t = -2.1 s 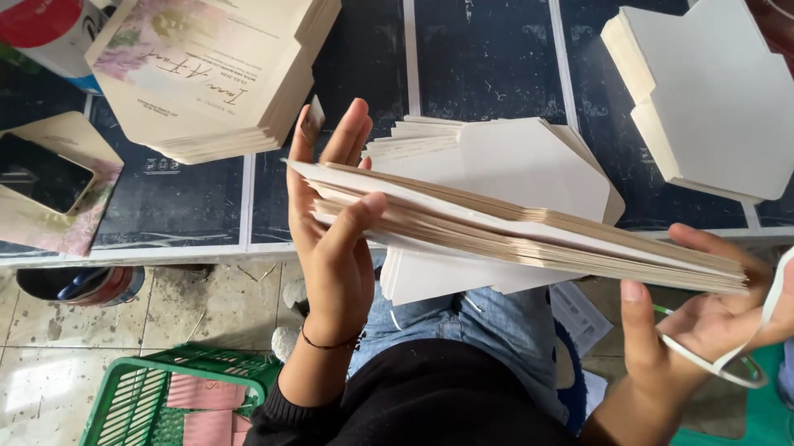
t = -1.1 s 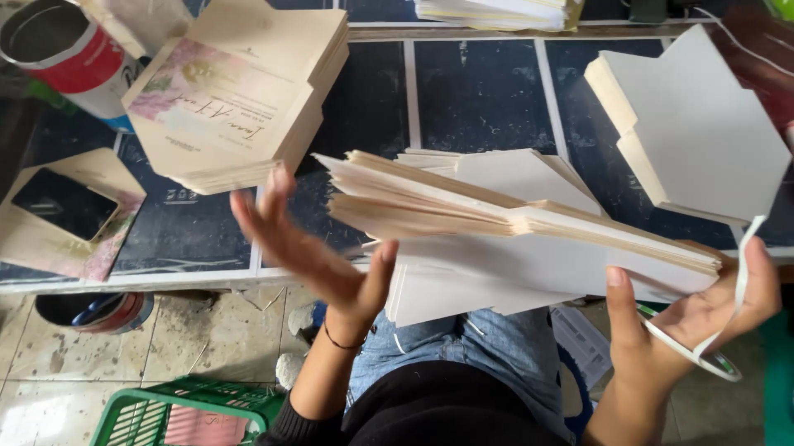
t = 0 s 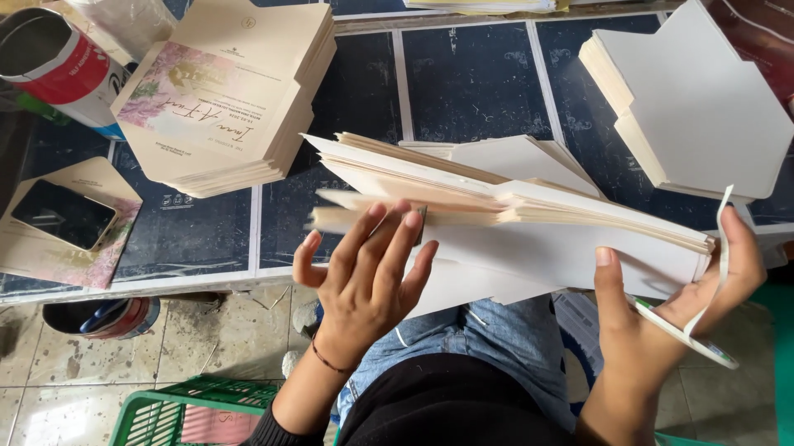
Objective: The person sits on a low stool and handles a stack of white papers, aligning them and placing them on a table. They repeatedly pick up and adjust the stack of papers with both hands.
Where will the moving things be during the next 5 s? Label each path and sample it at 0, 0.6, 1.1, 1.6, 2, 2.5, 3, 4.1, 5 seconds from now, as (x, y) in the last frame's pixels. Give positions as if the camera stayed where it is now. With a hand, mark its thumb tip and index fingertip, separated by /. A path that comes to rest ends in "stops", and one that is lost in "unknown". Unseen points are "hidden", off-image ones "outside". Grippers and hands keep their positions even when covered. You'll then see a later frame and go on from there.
stack of cream envelope blanks: (509, 213) (509, 220) (504, 223) (507, 220) (508, 212) (511, 213) (511, 209) (515, 202) (532, 188)
thin white tape roll: (685, 333) (681, 336) (703, 337) (709, 336) (709, 322) (720, 323) (721, 314) (719, 103) (730, 169)
small metal blade: (419, 223) (422, 227) (422, 215) (427, 197) (446, 216) (429, 207) (473, 224) (484, 218) (513, 290)
left hand: (436, 239)/(414, 217) (416, 243)/(412, 237) (403, 247)/(416, 205) (446, 228)/(423, 187) (437, 217)/(443, 213) (427, 197)/(422, 205) (410, 250)/(467, 225) (427, 245)/(477, 224) (429, 301)/(504, 294)
right hand: (609, 249)/(727, 215) (606, 252)/(724, 218) (605, 256)/(746, 206) (610, 255)/(748, 201) (607, 234)/(742, 186) (613, 234)/(757, 184) (615, 227)/(749, 178) (566, 186)/(555, 110) (624, 148)/(648, 69)

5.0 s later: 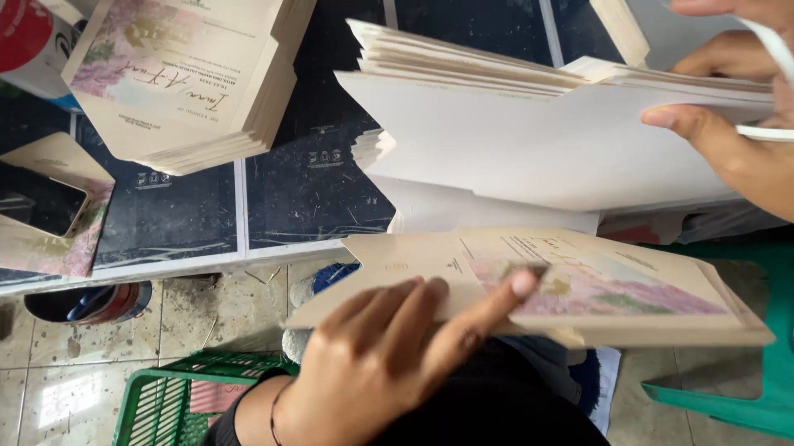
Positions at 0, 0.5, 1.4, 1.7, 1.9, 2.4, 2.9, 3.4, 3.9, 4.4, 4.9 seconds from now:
stack of cream envelope blanks: (546, 155) (522, 167) (541, 180) (521, 188) (519, 200) (515, 198) (513, 199) (527, 191) (527, 174) (531, 214) (507, 196)
thin white tape roll: (769, 126) outside outside (750, 333) (741, 313) (749, 316) outside (747, 299) (737, 293) (746, 309) (726, 314)
small metal blade: (527, 273) (539, 168) (611, 144) (602, 185) (602, 172) (449, 143) (552, 164) (670, 241) (514, 171) (247, 123) (226, 106)
left hand: (433, 285)/(519, 279) (449, 211)/(530, 178) (516, 189)/(609, 149) (595, 233)/(635, 181) (628, 279)/(628, 172) (503, 255)/(452, 138) (430, 222)/(555, 170) (548, 204)/(695, 257) (549, 260)/(533, 168) (364, 192)/(240, 121) (261, 168)/(220, 95)
right hand: (648, 104)/(682, 8) (622, 169)/(613, 58) (719, 232)/outside (635, 274)/outside (629, 248)/outside (647, 232)/outside (745, 218)/outside (627, 225)/outside (648, 218)/(779, 156) (646, 246)/outside (619, 260)/(790, 186)

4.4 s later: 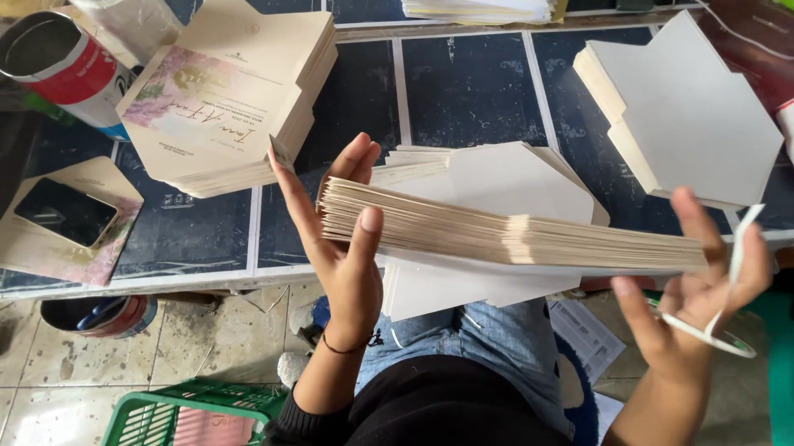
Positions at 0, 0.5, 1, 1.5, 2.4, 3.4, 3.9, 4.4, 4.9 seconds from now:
stack of cream envelope blanks: (511, 238) (484, 227) (475, 235) (445, 270) (540, 242) outside (783, 74) (578, 133) (578, 133)
thin white tape roll: (702, 330) (687, 335) (687, 344) (664, 354) (720, 342) outside (775, 234) outside (667, 260)
small metal blade: (280, 151) (264, 138) (298, 142) (272, 147) (371, 181) hidden hidden (436, 49) (389, 221)
left hand: (370, 210)/(273, 151) (288, 186)/(258, 131) (297, 194)/(297, 139) (297, 201)/(271, 148) (442, 256)/(351, 178) (666, 74)/outside outside (456, 137)/(441, 47) (432, 289)/(385, 217)
right hand: (619, 275)/(733, 224) (596, 287)/(726, 221) (593, 304)/(707, 239) (589, 289)/(689, 246) (632, 293)/(733, 252) (787, 215)/outside (757, 184)/outside outside (645, 210)/(622, 202)

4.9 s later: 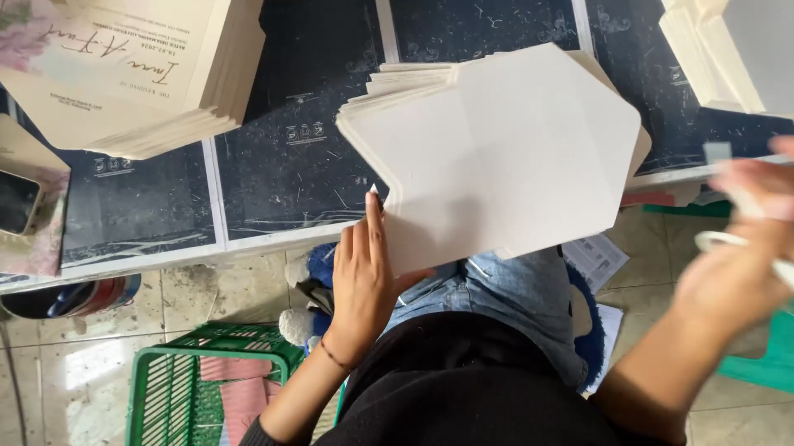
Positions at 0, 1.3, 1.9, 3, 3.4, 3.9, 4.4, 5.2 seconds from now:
thin white tape roll: (747, 255) (480, 294) (564, 254) (527, 274) (457, 270) (563, 252) (590, 249) (530, 259)
small metal blade: (376, 196) (385, 204) (401, 201) (426, 175) (377, 209) (386, 203) (490, 189) (440, 174)
white envelope blank: (496, 161) (496, 161) (498, 159) (500, 130) (542, 111) stops
white envelope blank: hidden hidden hidden (463, 226) (496, 226) (495, 229) (529, 191) (506, 182)
left hand: (433, 269)/(371, 196) (397, 251)/(380, 197) (410, 252)/(404, 196) (406, 220)/(428, 179) (388, 246)/(376, 193) (393, 247)/(384, 193) (475, 219)/(489, 187) (413, 214)/(438, 178)
right hand: (729, 189)/(685, 167) (402, 288)/(433, 217) (502, 230)/(515, 238) (466, 241)/(470, 234) (403, 247)/(405, 245) (507, 228)/(520, 229) (523, 203)/(537, 209) (469, 229)/(474, 226)

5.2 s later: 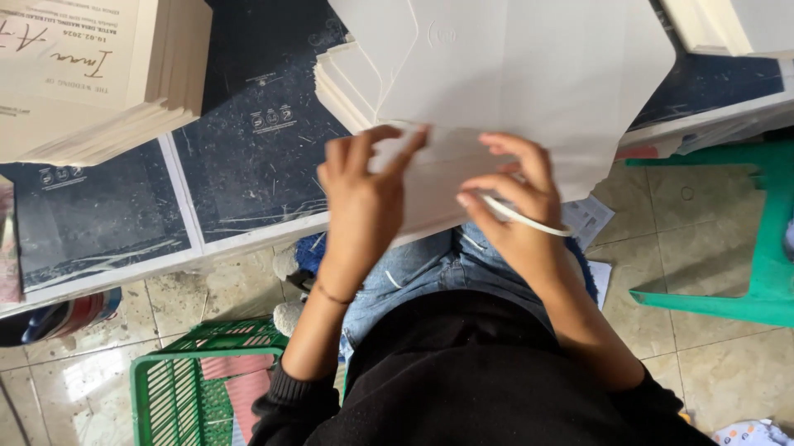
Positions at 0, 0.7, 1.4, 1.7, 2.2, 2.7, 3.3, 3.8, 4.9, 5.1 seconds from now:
thin white tape roll: (527, 217) (547, 212) (555, 192) (546, 188) (512, 229) (465, 248) (488, 235) (576, 194) (552, 214) (551, 201)
small metal blade: (424, 134) (360, 188) (460, 156) (451, 168) (396, 138) (362, 184) (360, 169) (371, 156) (434, 156) (453, 171)
white envelope blank: (496, 136) (436, 61) stops
white envelope blank: (447, 192) (469, 185) (495, 157) (487, 150) (461, 153) (449, 105) stops
white envelope blank: hidden hidden hidden hidden hidden (486, 205) (509, 189) (501, 184) (468, 157) (462, 157)
left hand: (399, 181)/(422, 139) (385, 223)/(356, 163) (450, 184)/(462, 154) (424, 195)/(449, 167) (381, 191)/(399, 141) (384, 223)/(358, 166) (394, 214)/(353, 155) (403, 219)/(368, 148) (404, 191)/(434, 160) (426, 197)/(452, 172)
right hand: (460, 191)/(466, 187) (489, 192)/(499, 191) (500, 164)/(513, 164) (497, 162)/(503, 162) (454, 206)/(456, 193) (410, 220)/(410, 214) (429, 212)/(434, 213) (518, 180)/(533, 180) (499, 176)/(504, 174) (503, 164)/(509, 165)

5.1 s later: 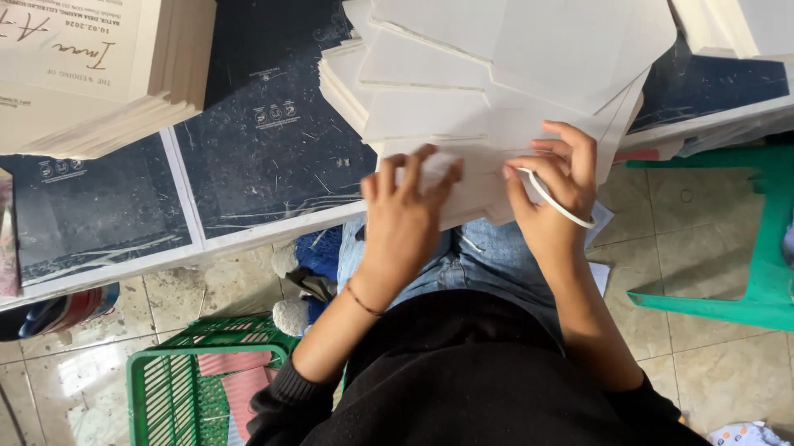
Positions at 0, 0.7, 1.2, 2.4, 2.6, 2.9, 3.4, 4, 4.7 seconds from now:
thin white tape roll: (556, 201) (459, 247) (539, 226) (554, 226) (540, 224) (554, 216) (468, 247) (547, 220) (567, 195)
small metal blade: (458, 170) (359, 181) (362, 186) (493, 165) (426, 158) (479, 173) (364, 171) (368, 182) (470, 143)
white envelope blank: (471, 155) (466, 140) stops
white envelope blank: hidden (478, 194) (472, 193) (517, 167) (484, 166) (490, 169) (475, 159) stops
white envelope blank: hidden hidden hidden hidden hidden hidden (502, 199) (461, 199) (491, 169)
left hand: (430, 195)/(457, 170) (378, 226)/(357, 170) (383, 228)/(357, 177) (457, 190)/(489, 164) (396, 194)/(427, 164) (445, 201)/(476, 173) (375, 218)/(362, 159) (387, 232)/(363, 174) (465, 186)/(477, 146)
right hand: (508, 163)/(514, 164) (401, 232)/(401, 228) (478, 201)/(489, 200) (504, 182)/(506, 182) (493, 185)/(495, 179) (506, 174)/(511, 178) (410, 230)/(411, 226) (486, 200)/(498, 199) (517, 169)/(525, 168)

